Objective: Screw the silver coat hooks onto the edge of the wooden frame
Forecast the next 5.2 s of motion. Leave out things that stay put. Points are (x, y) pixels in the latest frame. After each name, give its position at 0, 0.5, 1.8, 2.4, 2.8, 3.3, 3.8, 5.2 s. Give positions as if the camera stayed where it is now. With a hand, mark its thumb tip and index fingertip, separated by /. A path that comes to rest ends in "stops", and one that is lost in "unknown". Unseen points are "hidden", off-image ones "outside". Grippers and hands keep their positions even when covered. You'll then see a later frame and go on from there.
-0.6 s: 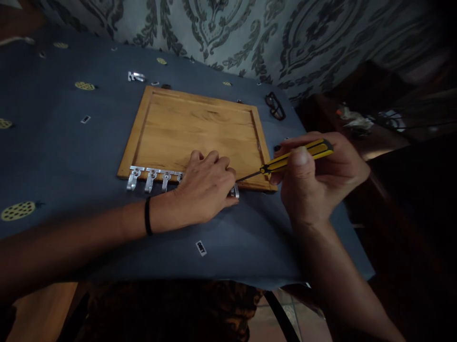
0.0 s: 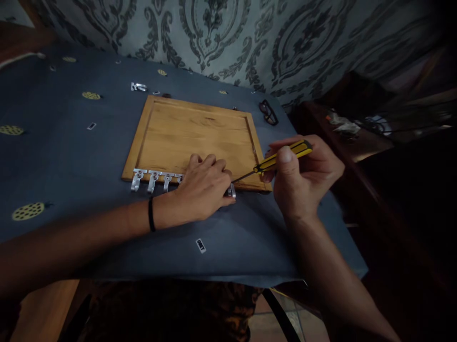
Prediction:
yellow and black screwdriver: (273, 162) (273, 162) (268, 164) (266, 160) (270, 163) (282, 159) (278, 158) (278, 159)
right hand: (277, 148)/(271, 148) (274, 150)/(272, 157) (273, 155)/(265, 150) (278, 153)/(268, 137) (273, 157)/(286, 156) (295, 144)/(304, 151) (289, 142)/(297, 148) (294, 143)/(281, 146)

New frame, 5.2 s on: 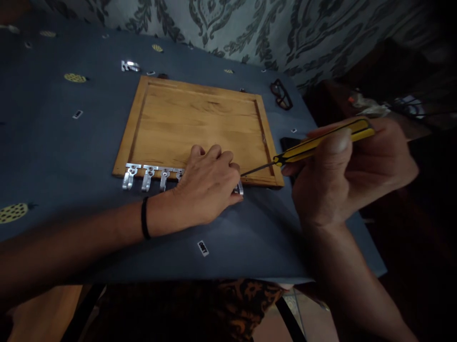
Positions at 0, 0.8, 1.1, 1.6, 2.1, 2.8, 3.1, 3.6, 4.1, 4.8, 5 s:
yellow and black screwdriver: (303, 151) (294, 156) (295, 156) (296, 156) (295, 155) (294, 161) (291, 158) (320, 153) (294, 155) stops
right hand: (332, 129)/(308, 134) (296, 143)/(296, 131) (306, 148)/(290, 143) (305, 144)/(288, 146) (310, 138)/(288, 146) (290, 159)/(281, 149) (270, 157)/(278, 160) (349, 130)/(313, 146) (303, 134)/(288, 146) (291, 150)/(279, 143) (286, 155)/(286, 128)

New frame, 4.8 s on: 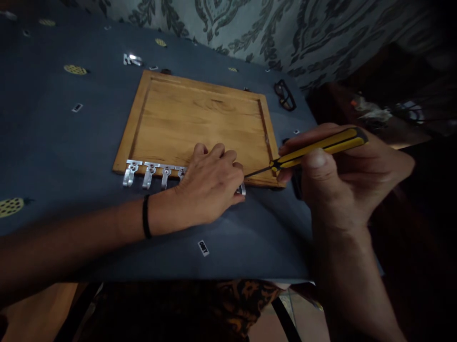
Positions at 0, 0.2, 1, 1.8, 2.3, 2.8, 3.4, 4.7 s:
yellow and black screwdriver: (301, 157) (301, 158) (303, 159) (309, 152) (311, 159) (338, 150) (313, 155) (328, 156)
right hand: (301, 151)/(288, 143) (295, 155)/(297, 128) (293, 156)/(322, 112) (309, 142)/(337, 106) (295, 162)/(332, 112) (344, 139)/(388, 97) (312, 149)/(341, 109) (346, 134)/(359, 124)

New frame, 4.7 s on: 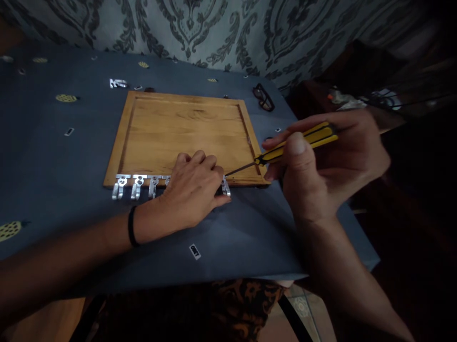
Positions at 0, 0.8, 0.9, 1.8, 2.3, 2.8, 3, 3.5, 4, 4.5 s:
yellow and black screwdriver: (278, 154) (264, 160) (264, 160) (265, 158) (264, 159) (294, 150) (313, 141) (271, 156) (261, 158) (263, 158)
right hand: (287, 135)/(294, 126) (256, 162)/(262, 130) (257, 163)/(263, 129) (262, 149)/(269, 130) (260, 151)/(270, 130) (318, 129)/(324, 112) (347, 105)/(346, 99) (273, 139)/(284, 122) (259, 149)/(269, 128) (258, 154)/(267, 138)

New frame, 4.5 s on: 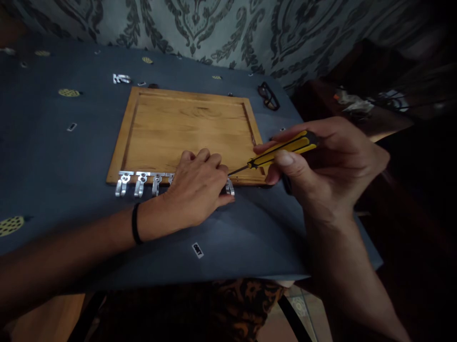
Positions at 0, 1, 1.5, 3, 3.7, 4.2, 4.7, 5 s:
yellow and black screwdriver: (271, 157) (268, 152) (261, 160) (276, 163) (270, 162) (270, 162) (293, 156) (280, 160)
right hand: (266, 153)/(276, 137) (270, 143)/(276, 126) (306, 97)/(280, 155) unknown

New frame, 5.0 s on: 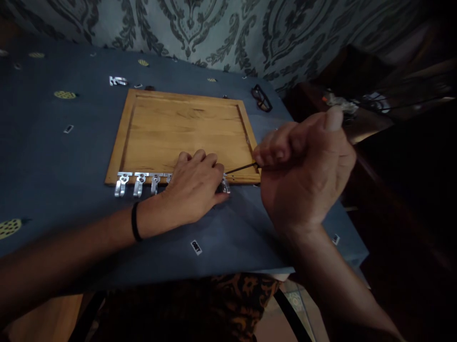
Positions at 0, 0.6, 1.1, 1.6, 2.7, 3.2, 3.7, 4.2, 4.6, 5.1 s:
yellow and black screwdriver: (271, 159) (272, 166) (273, 163) (262, 160) (268, 153) (263, 155) (257, 155) (267, 155) (274, 160) (267, 157)
right hand: (371, 76)/(300, 160) (337, 102)/(306, 170) (313, 116)/(305, 174) (304, 93)/(290, 170) (292, 129)/(263, 139) (275, 126)/(264, 152) unknown

